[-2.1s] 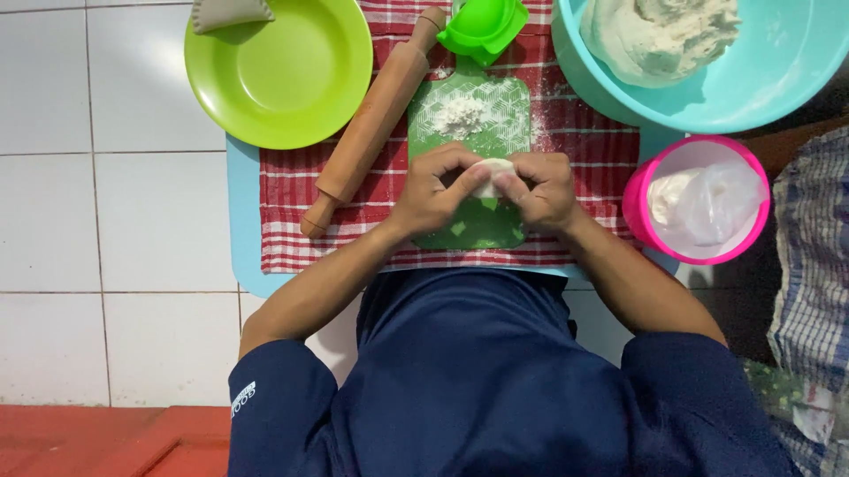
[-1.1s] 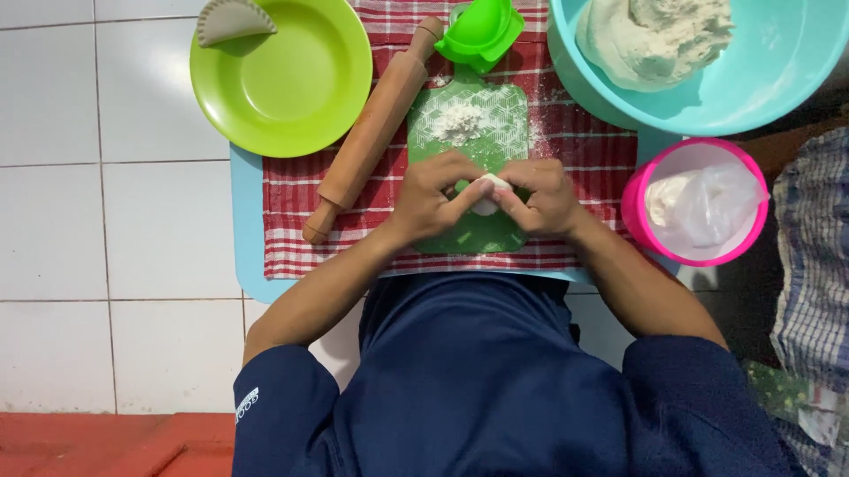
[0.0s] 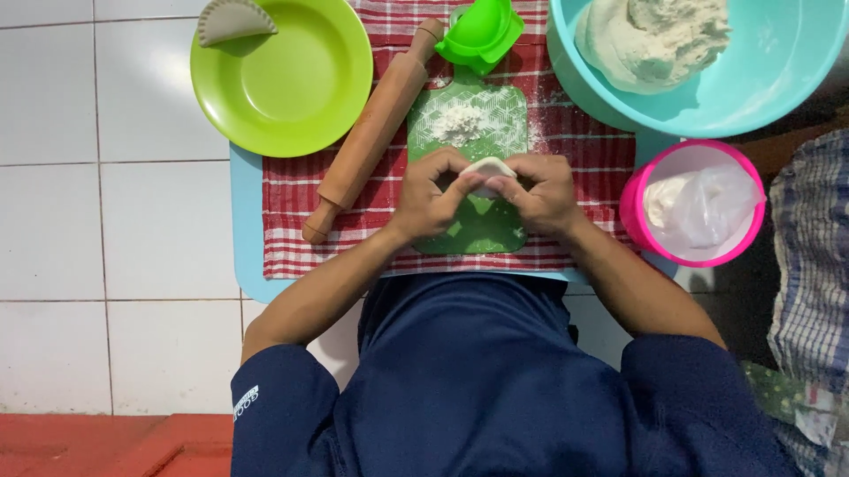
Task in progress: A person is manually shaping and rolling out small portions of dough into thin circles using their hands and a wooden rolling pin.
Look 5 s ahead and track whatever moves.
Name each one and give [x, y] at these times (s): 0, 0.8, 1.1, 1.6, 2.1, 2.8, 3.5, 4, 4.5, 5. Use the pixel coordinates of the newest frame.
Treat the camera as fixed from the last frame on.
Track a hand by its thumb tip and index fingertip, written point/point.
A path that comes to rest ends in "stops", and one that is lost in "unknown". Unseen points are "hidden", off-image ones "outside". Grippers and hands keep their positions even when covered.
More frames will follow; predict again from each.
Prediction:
left hand: [482, 175]/[477, 178] [484, 182]/[479, 181] [486, 178]/[485, 175] [485, 181]/[478, 190] [495, 187]/[492, 153] [482, 173]/[481, 176] [480, 173]/[474, 181] [491, 188]/[477, 190] [491, 187]/[478, 190] [484, 179]/[468, 192]
right hand: [488, 176]/[491, 188] [489, 185]/[490, 193] [491, 180]/[490, 187] [486, 199]/[498, 202] [489, 187]/[492, 192] [494, 181]/[487, 181] stops

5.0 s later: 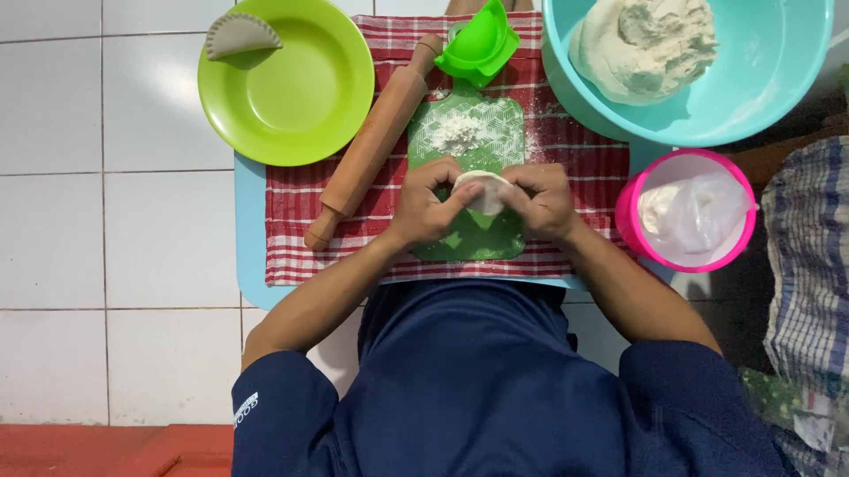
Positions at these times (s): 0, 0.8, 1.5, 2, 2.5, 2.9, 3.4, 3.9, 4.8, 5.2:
small flat dough disc: [483, 192] [481, 189] [482, 178] [479, 196] [481, 177] [432, 136] [421, 137] [424, 140] [432, 148] [434, 150]
left hand: [481, 185]/[466, 197] [479, 181]/[479, 188] [472, 173]/[474, 173] [479, 181]/[474, 179] [482, 188]/[474, 182] [440, 154]/[439, 157] [427, 153]/[428, 147] [431, 156]/[429, 151] [437, 163]/[437, 162] [439, 164]/[439, 161]
right hand: [494, 184]/[496, 204] [485, 195]/[490, 195] [489, 179]/[490, 180] [489, 177]/[487, 186] [495, 176]/[498, 156] [492, 166]/[490, 141] [468, 137]/[470, 130] [470, 167]/[472, 164] [468, 186]/[461, 183] [469, 189]/[464, 180]

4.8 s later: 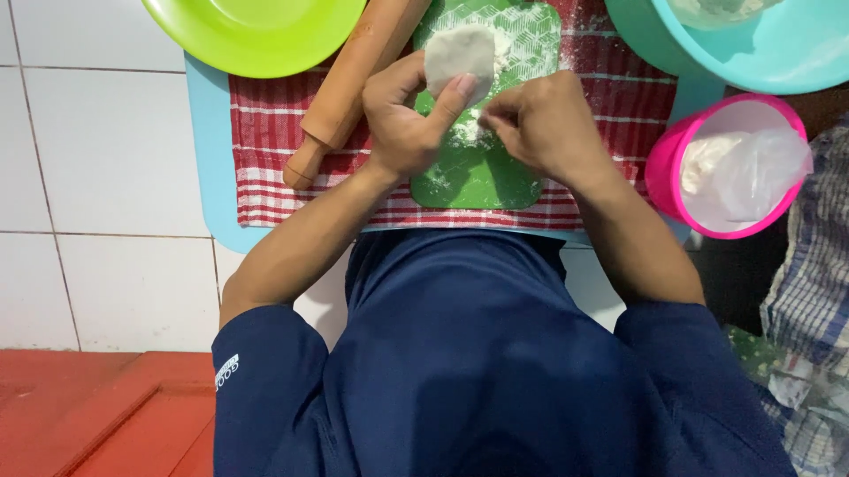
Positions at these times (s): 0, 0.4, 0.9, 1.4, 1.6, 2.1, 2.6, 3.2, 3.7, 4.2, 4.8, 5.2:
small flat dough disc: [459, 64] [462, 67] [463, 66] [460, 64] [455, 65] [457, 67] [460, 69] [463, 77] [464, 76] stops
left hand: [464, 86]/[463, 85] [466, 88]/[466, 84] [467, 87]/[466, 83] [465, 86]/[462, 90] [461, 87]/[461, 79] [463, 87]/[460, 83] [466, 90]/[460, 91] [474, 87]/[455, 104] [474, 86]/[455, 106] [475, 88]/[458, 105] stops
right hand: [490, 117]/[482, 113] [490, 121]/[485, 109] [511, 71]/[504, 39] [432, 176]/[471, 101] [442, 223]/[457, 149] [426, 219]/[444, 143] [434, 191]/[457, 112] [451, 177]/[472, 113] [443, 199]/[466, 133] [446, 185]/[478, 115] [465, 169]/[501, 113] [466, 180]/[510, 123]

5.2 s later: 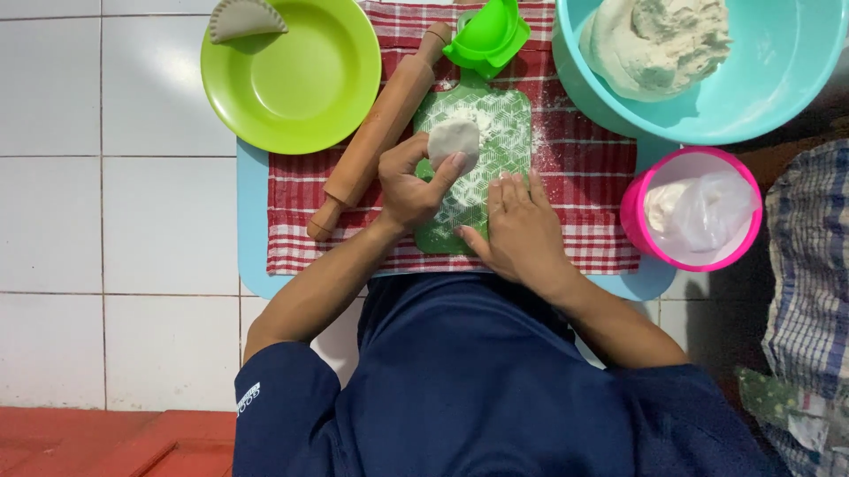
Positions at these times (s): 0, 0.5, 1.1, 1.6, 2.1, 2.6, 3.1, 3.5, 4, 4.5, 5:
small flat dough disc: [454, 146] [453, 146] [453, 147] [454, 146] [463, 150] [472, 167] [475, 177] [482, 161] [487, 181] [496, 176] [503, 163]
left hand: [463, 153]/[450, 168] [461, 151]/[450, 166] [460, 153]/[447, 166] [461, 151]/[450, 164] [469, 159]/[459, 164] [483, 178]/[479, 151] [480, 168]/[478, 174] [482, 162]/[470, 169] [488, 177]/[477, 173] [493, 171]/[491, 165] [491, 165]/[485, 168]
right hand: [461, 229]/[497, 181] [436, 261]/[454, 198] [438, 231]/[458, 178] [443, 241]/[458, 190] [460, 222]/[484, 169] [483, 172]/[480, 163] [483, 176]/[480, 176] [492, 164]/[490, 161] [494, 179]/[493, 178] [504, 173]/[496, 167] [512, 148]/[516, 165]

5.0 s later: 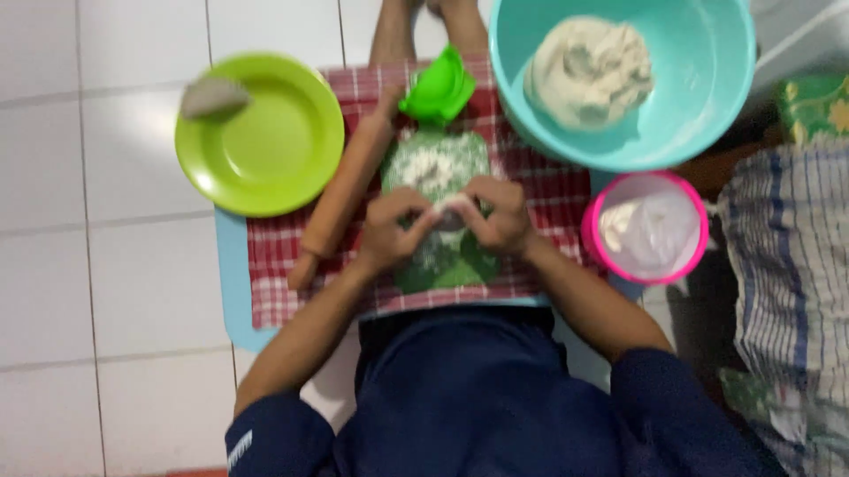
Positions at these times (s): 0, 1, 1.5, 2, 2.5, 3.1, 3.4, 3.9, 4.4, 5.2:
small flat dough disc: [450, 209] [443, 227] [432, 237] [428, 238] [422, 242] stops
wooden rolling pin: [348, 186] [348, 186] [348, 186] [346, 194] [349, 190] [419, 222] [421, 232] [419, 206] [424, 242] [421, 214]
left hand: [438, 213]/[433, 216] [439, 230]/[434, 209] [408, 197]/[399, 194] [357, 219]/[317, 213] [355, 206]/[324, 212] [409, 219]/[401, 208] [435, 248]/[393, 205] [434, 198]/[384, 156] [443, 281]/[387, 213] [438, 222]/[379, 164]
right hand: [453, 197]/[461, 210] [451, 180]/[458, 177] [447, 231]/[446, 225] [429, 307]/[436, 246] [438, 286]/[459, 228] [475, 182]/[478, 161] [464, 200]/[473, 172] [457, 158]/[465, 134] [462, 233]/[476, 188] [454, 177]/[467, 131]

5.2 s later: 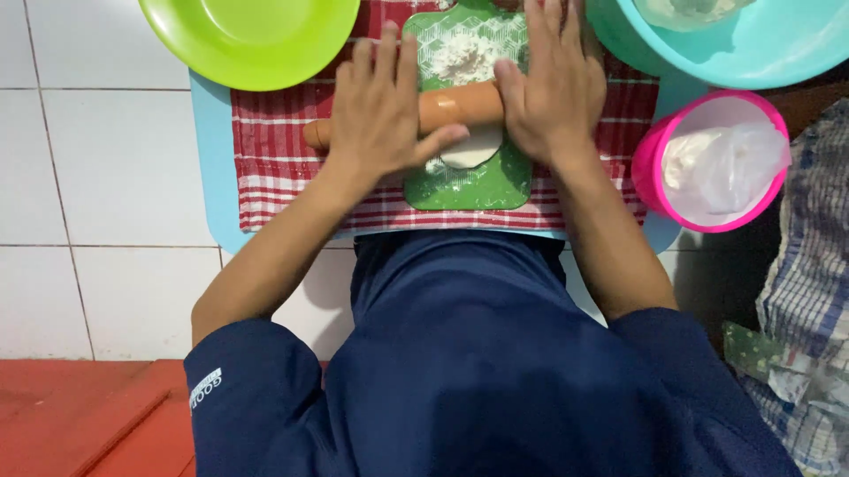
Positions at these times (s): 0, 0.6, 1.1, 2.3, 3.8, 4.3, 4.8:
small flat dough disc: [472, 140] [472, 140] [472, 140] [478, 135] [545, 114] [475, 142] [482, 155]
wooden rolling pin: [451, 110] [448, 110] [449, 137] [467, 185] [461, 210] [447, 101] [461, 126]
left hand: [472, 122]/[404, 32] [466, 130]/[409, 33] [460, 201]/[408, 94] [437, 206]/[444, 159] [426, 183]/[421, 170] [401, 129]/[400, 78] [454, 140]/[445, 97]
right hand: [500, 62]/outside [496, 60]/outside [499, 133]/[538, 68] [473, 124]/[482, 93] [542, 103]/[542, 92] [501, 127]/[524, 104] [516, 72]/[534, 44]

